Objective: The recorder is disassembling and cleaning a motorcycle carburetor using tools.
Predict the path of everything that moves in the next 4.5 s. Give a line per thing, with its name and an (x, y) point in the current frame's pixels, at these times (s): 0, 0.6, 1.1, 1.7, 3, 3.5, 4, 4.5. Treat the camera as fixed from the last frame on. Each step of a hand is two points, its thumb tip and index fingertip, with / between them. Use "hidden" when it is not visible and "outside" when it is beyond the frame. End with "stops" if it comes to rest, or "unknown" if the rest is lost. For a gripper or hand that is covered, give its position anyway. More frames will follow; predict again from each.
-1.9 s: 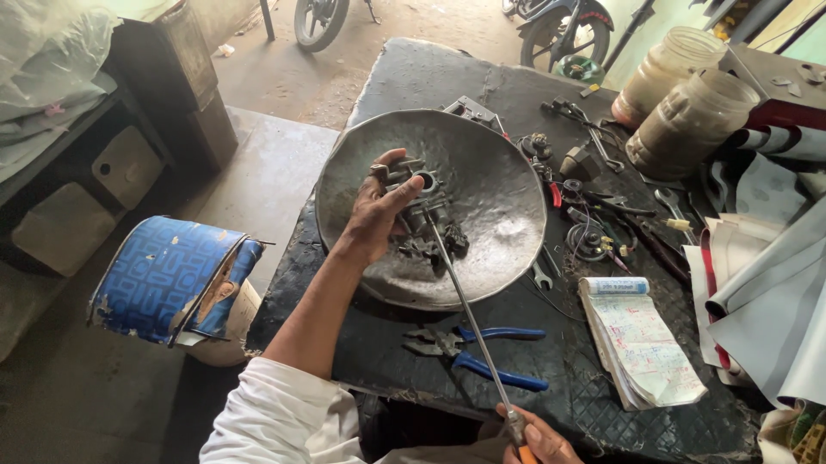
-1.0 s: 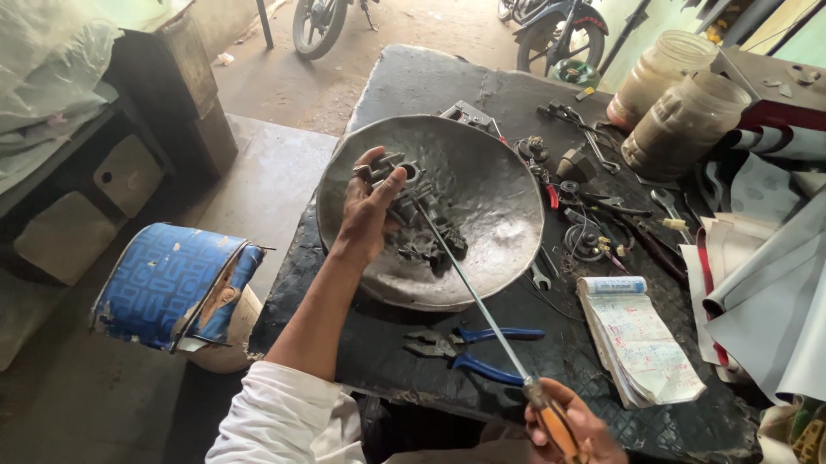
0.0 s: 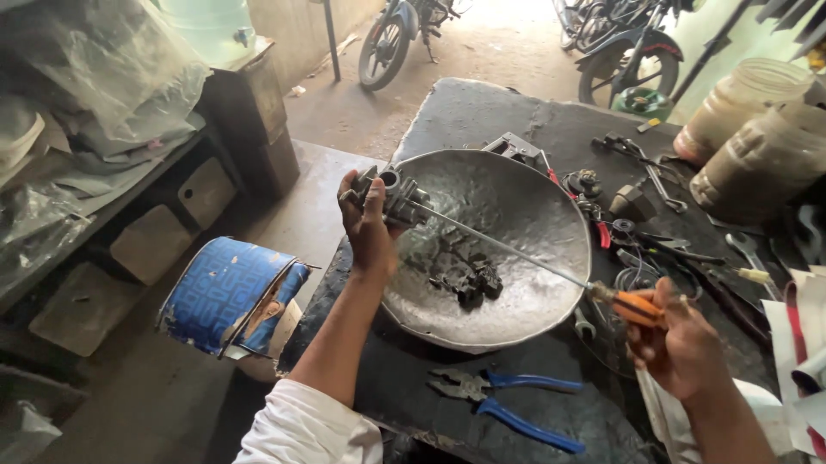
grey metal carburetor body: (390, 197) (420, 174) (417, 186) (417, 186) (418, 187) (413, 184) stops
long orange-handled screwdriver: (539, 264) (556, 250) (546, 257) (543, 261) (545, 257) (542, 254) stops
left hand: (378, 184)/(356, 170) (411, 159)/(386, 146) (412, 176)/(386, 157) (404, 173)/(386, 157) (408, 175)/(387, 159) (433, 187)/(384, 161) stops
right hand: (669, 292)/(630, 301) (660, 296)/(641, 289) (657, 300)/(633, 295) (654, 298)/(634, 297) (666, 297)/(640, 291) (669, 293)/(631, 295) (657, 298)/(637, 291) (654, 296)/(642, 284)

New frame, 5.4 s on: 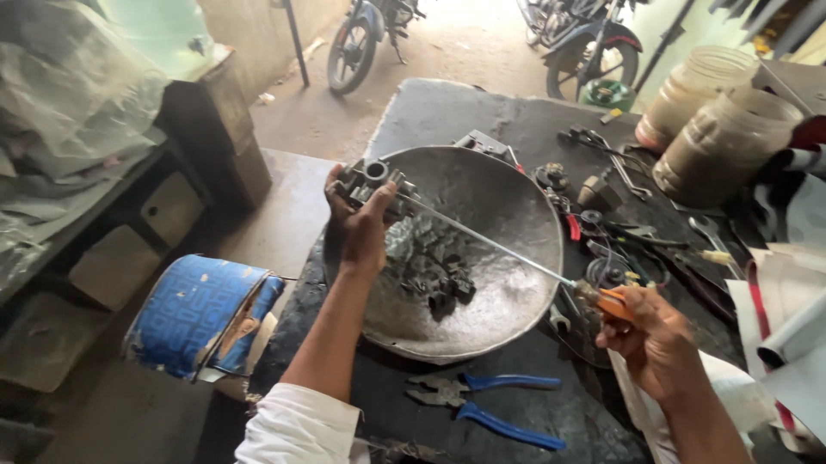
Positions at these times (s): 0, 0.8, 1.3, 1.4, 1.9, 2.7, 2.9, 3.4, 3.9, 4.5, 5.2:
grey metal carburetor body: (376, 188) (383, 191) (380, 191) (383, 190) (385, 190) (394, 191) (398, 190) (395, 194) (411, 208) (389, 201) (441, 212)
long orange-handled screwdriver: (516, 256) (522, 259) (522, 258) (524, 255) (524, 257) (518, 284) (519, 285) (570, 291) (502, 241) (501, 262) (511, 177)
left hand: (390, 187)/(342, 165) (359, 176)/(344, 164) (353, 177)/(343, 165) (354, 177)/(343, 164) (356, 176)/(346, 163) (372, 177)/(355, 154) (375, 179)/(358, 154) (374, 179)/(358, 159) (421, 207)/(399, 175) (351, 171)/(377, 176) (402, 190)/(426, 186)
right hand: (642, 297)/(617, 295) (647, 300)/(615, 299) (641, 300)/(620, 291) (649, 296)/(626, 285) (652, 296)/(616, 296) (569, 347)/(576, 326) (558, 342)/(570, 325) (571, 328)/(574, 328) (493, 291)/(492, 288) (505, 352)/(499, 310) (446, 250)/(472, 239)

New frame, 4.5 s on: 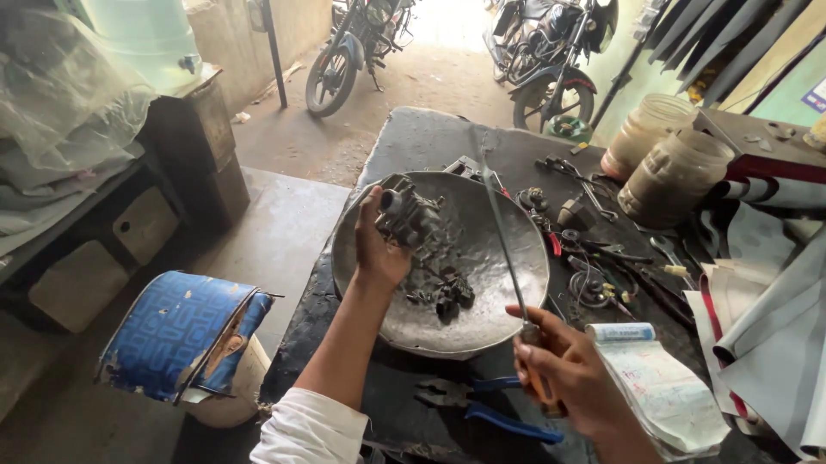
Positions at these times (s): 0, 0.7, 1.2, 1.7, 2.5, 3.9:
grey metal carburetor body: (408, 217) (460, 226) (440, 236) (400, 220) stops
long orange-handled screwdriver: (511, 271) (522, 196) (503, 228) (508, 375) (493, 365) (495, 362)
left hand: (375, 188)/(397, 194) (427, 205)/(444, 203) (410, 200)/(431, 203) (360, 204)/(391, 195) (364, 203)/(388, 192) (374, 204)/(395, 196)
right hand: (520, 350)/(509, 315) (466, 260)/(485, 250) (492, 291)/(496, 268) (542, 453)/(545, 414) (530, 439)/(531, 409) (537, 445)/(537, 414)

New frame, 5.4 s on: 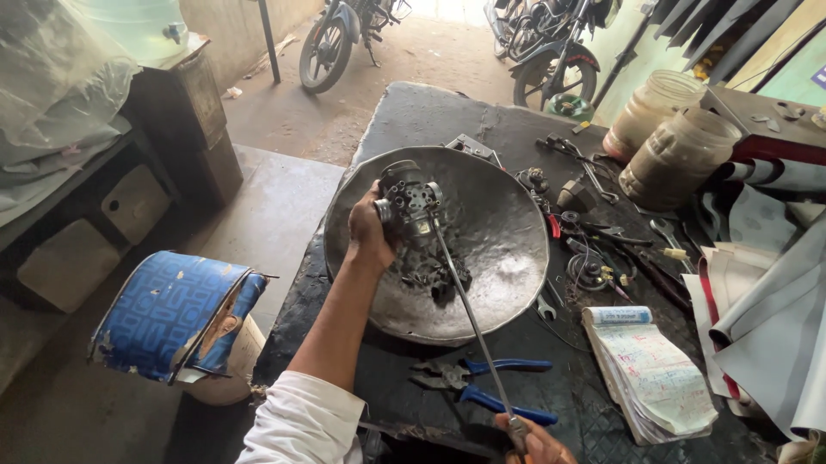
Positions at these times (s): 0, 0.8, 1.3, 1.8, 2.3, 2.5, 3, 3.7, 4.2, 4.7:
left hand: (373, 183)/(397, 183) (367, 171)/(392, 175) (357, 164)/(382, 165) (380, 165)/(399, 176) (405, 180)/(414, 182) (410, 185)/(415, 185) (417, 189)/(417, 187) (413, 189)/(417, 195) stops
right hand: (526, 436)/(503, 417) (533, 429)/(531, 405) (531, 434)/(532, 405) (538, 440)/(533, 409) (542, 443)/(521, 426) (537, 448)/(525, 432) (536, 445)/(520, 432) (544, 439)/(543, 413) (550, 442)/(524, 426) (542, 444)/(513, 430)

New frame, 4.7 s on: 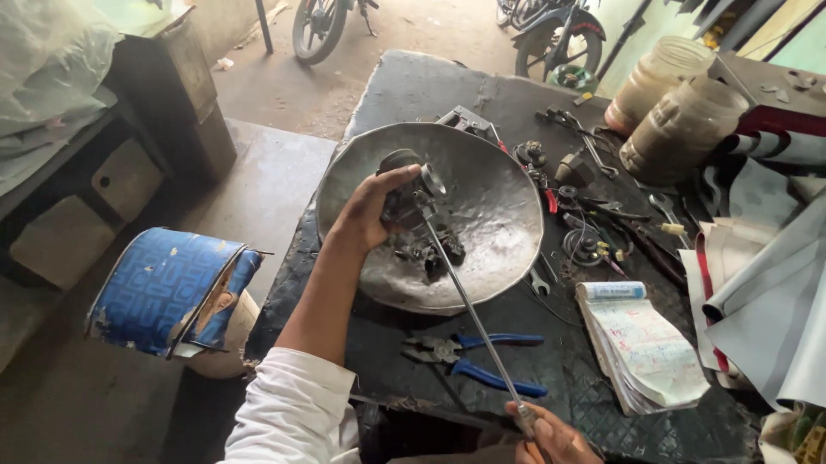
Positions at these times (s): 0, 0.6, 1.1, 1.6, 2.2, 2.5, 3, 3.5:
grey metal carburetor body: (410, 191) (399, 179) (398, 172) (402, 171) (417, 174) (445, 173) (460, 195) (403, 166)
long orange-handled screwdriver: (489, 345) (611, 316) (573, 288) stops
blue-handled pliers: (467, 354) (467, 354) (467, 354) (485, 364) (545, 232) (512, 190) (524, 167) (473, 219)
left hand: (414, 168)/(420, 174) (390, 153)/(401, 155) (382, 146)/(394, 147) (382, 143)/(391, 141) (394, 148)/(410, 142) (425, 157)/(436, 149) (434, 167)/(449, 175) (373, 158)/(399, 149)
right hand: (543, 423)/(514, 408) (612, 411)/(611, 377) (527, 353)/(536, 317) (514, 401)/(516, 339) (522, 240)/(511, 236) (495, 187)/(484, 187) (498, 194)/(500, 178) (470, 254)/(453, 244)

